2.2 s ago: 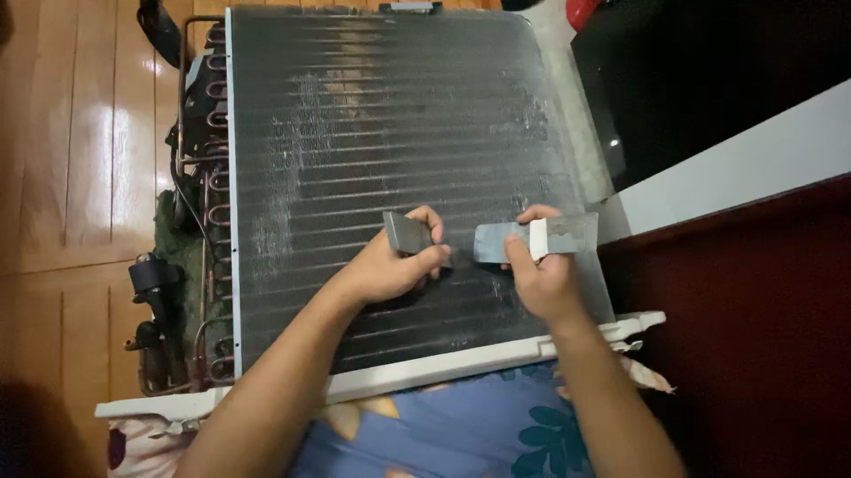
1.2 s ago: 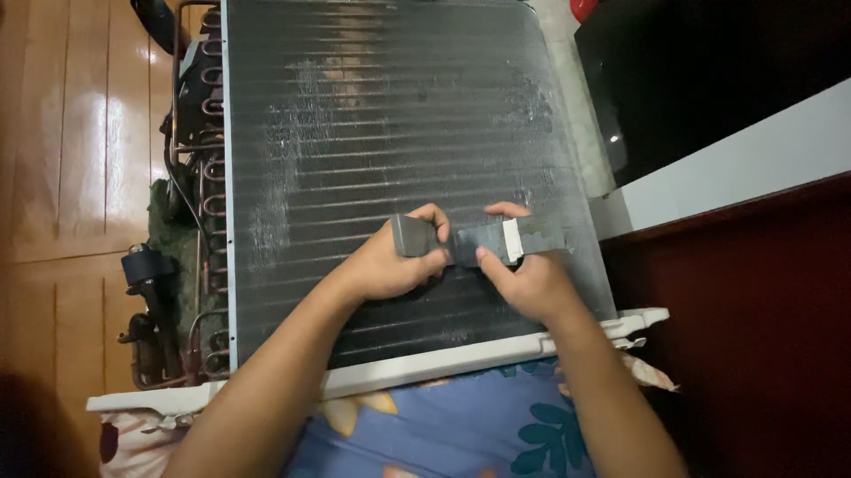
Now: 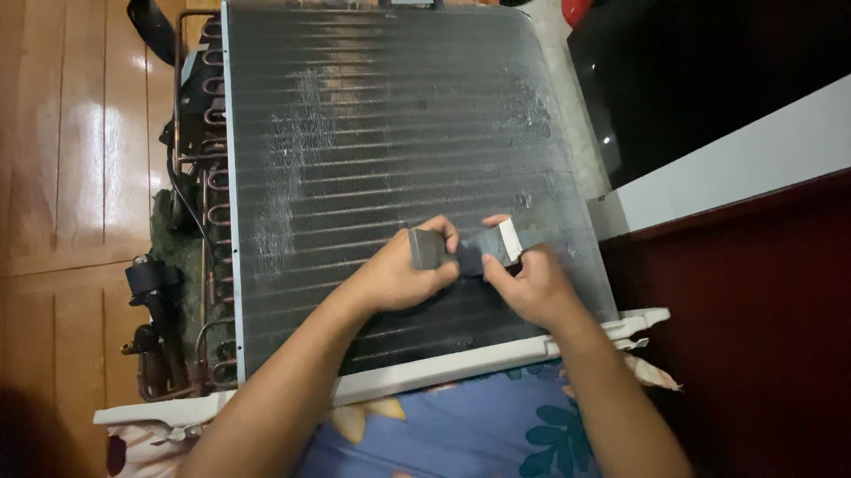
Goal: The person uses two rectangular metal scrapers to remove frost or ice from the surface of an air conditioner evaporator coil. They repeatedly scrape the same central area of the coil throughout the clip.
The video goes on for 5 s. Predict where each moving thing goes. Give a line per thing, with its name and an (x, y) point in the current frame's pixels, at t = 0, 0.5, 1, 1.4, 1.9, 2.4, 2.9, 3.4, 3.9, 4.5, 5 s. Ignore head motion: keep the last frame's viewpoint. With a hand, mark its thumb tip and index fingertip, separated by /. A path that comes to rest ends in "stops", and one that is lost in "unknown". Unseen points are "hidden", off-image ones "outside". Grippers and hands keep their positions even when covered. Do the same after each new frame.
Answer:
plain gray metal scraper: (429, 250) (416, 255) (422, 270) (421, 273) (422, 278) (417, 277) (417, 279) (403, 252) (416, 257) stops
metal scraper with white band: (508, 240) (520, 270) (506, 277) (505, 278) (504, 280) (503, 279) (503, 279) (518, 260) (504, 267) stops
left hand: (452, 274)/(450, 260) (452, 293)/(437, 273) (446, 311)/(440, 298) (447, 306)/(441, 293) (448, 316)/(439, 300) (445, 318)/(434, 302) (446, 319)/(436, 301) (442, 284)/(432, 268) (438, 288)/(441, 277) stops
right hand: (487, 264)/(482, 232) (490, 281)/(504, 267) (469, 292)/(484, 276) (469, 296)/(486, 284) (470, 300)/(485, 286) (468, 300)/(483, 283) (468, 296)/(484, 279) (490, 273)/(500, 263) (480, 282)/(477, 242) (480, 280)/(476, 248) (478, 281)/(473, 250)

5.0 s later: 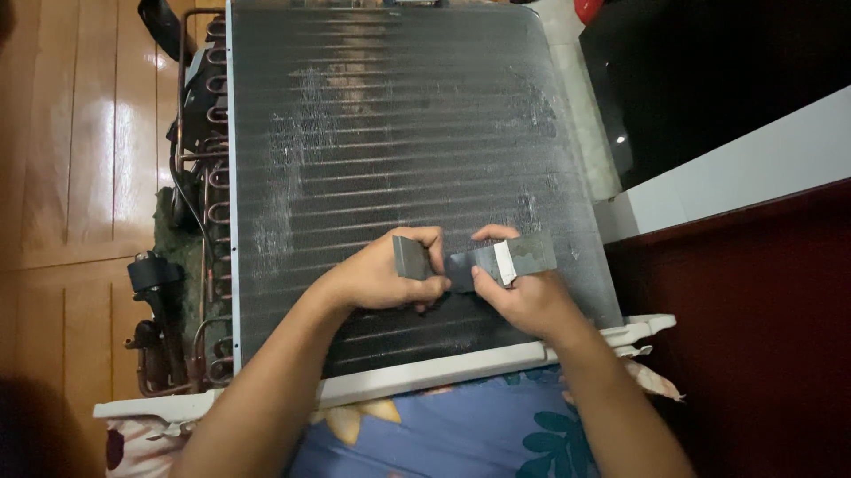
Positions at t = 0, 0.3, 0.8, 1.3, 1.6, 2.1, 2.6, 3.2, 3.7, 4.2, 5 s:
plain gray metal scraper: (416, 260) (418, 264) (420, 256) (406, 251) (413, 254) (417, 252) (415, 248) (414, 241) stops
metal scraper with white band: (503, 262) (504, 264) (503, 264) (510, 237) (511, 243) (503, 243) (501, 241) (498, 239) (496, 242) (510, 232) (494, 237)
left hand: (438, 290)/(441, 277) (444, 295)/(441, 283) (443, 286)/(446, 277) (439, 280)/(433, 262) (440, 280)/(441, 268) (441, 274)/(442, 263) (441, 274)/(439, 263) (438, 260)/(443, 243) (446, 261)/(446, 244) (433, 253)/(439, 237) (437, 256)/(443, 241)
right hand: (480, 280)/(476, 249) (482, 279)/(478, 249) (479, 277)/(470, 249) (485, 238)/(489, 214) (488, 245)/(481, 234) (481, 245)/(478, 235) (482, 246)/(478, 233) (474, 242)/(459, 229) (474, 247)/(459, 237) (491, 229)/(475, 223) (475, 240)/(462, 233)

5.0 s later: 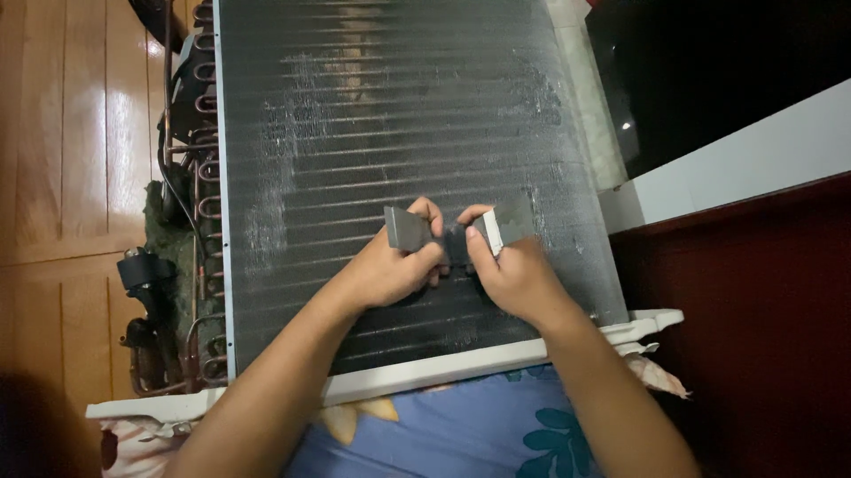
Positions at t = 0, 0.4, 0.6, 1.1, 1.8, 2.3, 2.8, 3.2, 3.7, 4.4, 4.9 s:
plain gray metal scraper: (412, 231) (403, 225) (418, 241) (439, 267) (449, 283) stops
metal scraper with white band: (495, 231) (546, 220) (552, 240) (546, 253) (544, 259) (546, 263) (545, 270) stops
left hand: (436, 251)/(442, 236) (435, 237)/(431, 219) (448, 254)/(445, 236) (474, 290)/(468, 266) (484, 306)/(471, 276) (486, 306)/(475, 276) (491, 310)/(474, 280) stops
right hand: (476, 235)/(462, 227) (518, 211)/(503, 203) (523, 231)/(511, 223) (522, 248)/(513, 247) (515, 252)/(505, 254) (516, 256)/(502, 260) (517, 259)/(499, 262) stops

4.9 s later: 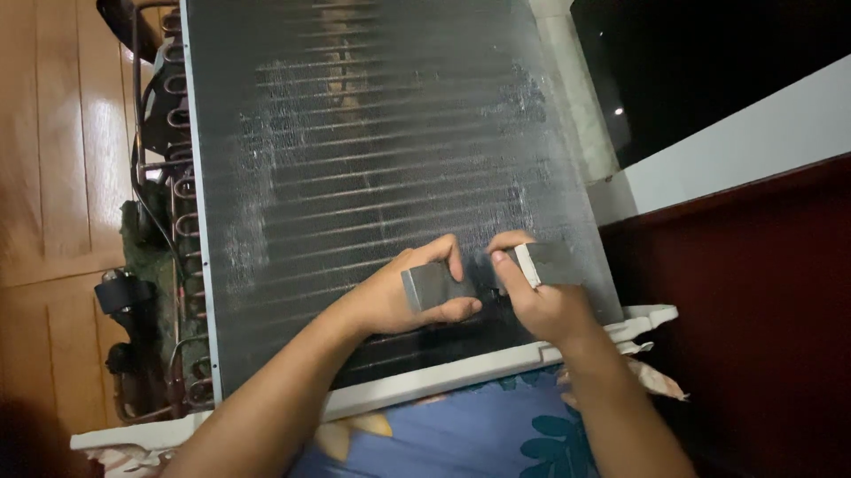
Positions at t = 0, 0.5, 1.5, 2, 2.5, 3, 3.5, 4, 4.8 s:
plain gray metal scraper: (435, 285) (433, 283) (434, 283) (435, 284) (434, 284) (430, 280) (430, 279) (430, 278) (425, 270)
left hand: (476, 309)/(461, 280) (474, 308)/(458, 278) (471, 310)/(456, 280) (474, 314)/(459, 281) (474, 310)/(460, 281) (464, 302)/(456, 277) (461, 302)/(456, 278) (461, 299)/(456, 276) (457, 293)/(451, 268)

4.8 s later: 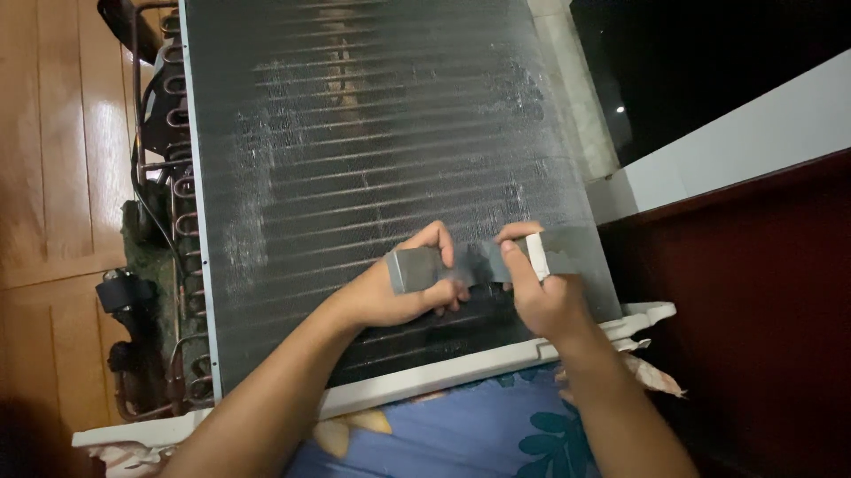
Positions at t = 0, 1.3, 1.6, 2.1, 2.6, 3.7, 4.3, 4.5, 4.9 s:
metal scraper with white band: (536, 256) (525, 260) (525, 260) (536, 254) (530, 254) (521, 274) (531, 253) (531, 256) (533, 263)
right hand: (512, 246)/(495, 247) (495, 257)/(481, 259) (502, 257)/(484, 257) (512, 248)/(502, 251) (503, 252)/(494, 256) (501, 259)/(486, 256) (504, 250)/(492, 249) stops

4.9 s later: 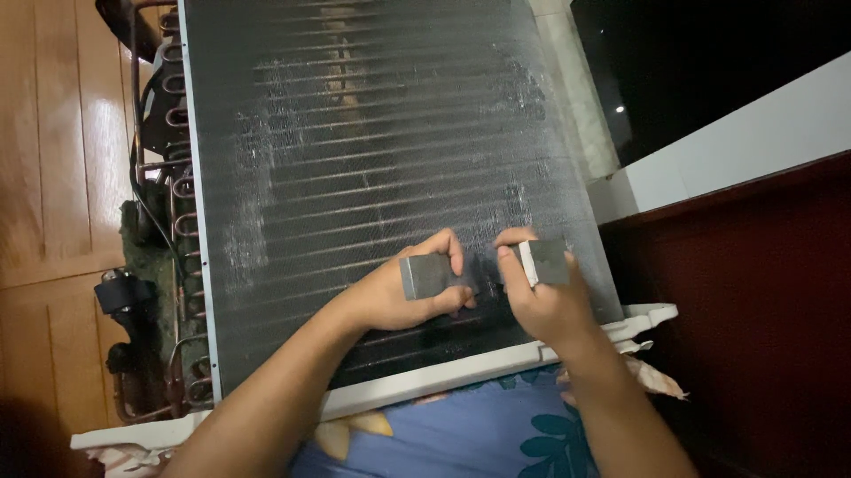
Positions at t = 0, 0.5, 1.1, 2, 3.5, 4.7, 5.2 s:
metal scraper with white band: (535, 263) (525, 280) (514, 292) (535, 277) (537, 270) (535, 269) (530, 268)
left hand: (467, 301)/(458, 275) (465, 301)/(459, 275) (470, 299)/(461, 274) (466, 300)/(457, 275) (466, 302)/(457, 276) (476, 317)/(464, 285) (479, 320)/(464, 286)
right hand: (508, 251)/(495, 252) (502, 266)/(493, 264) (494, 271)/(484, 262) (503, 265)/(493, 260) stops

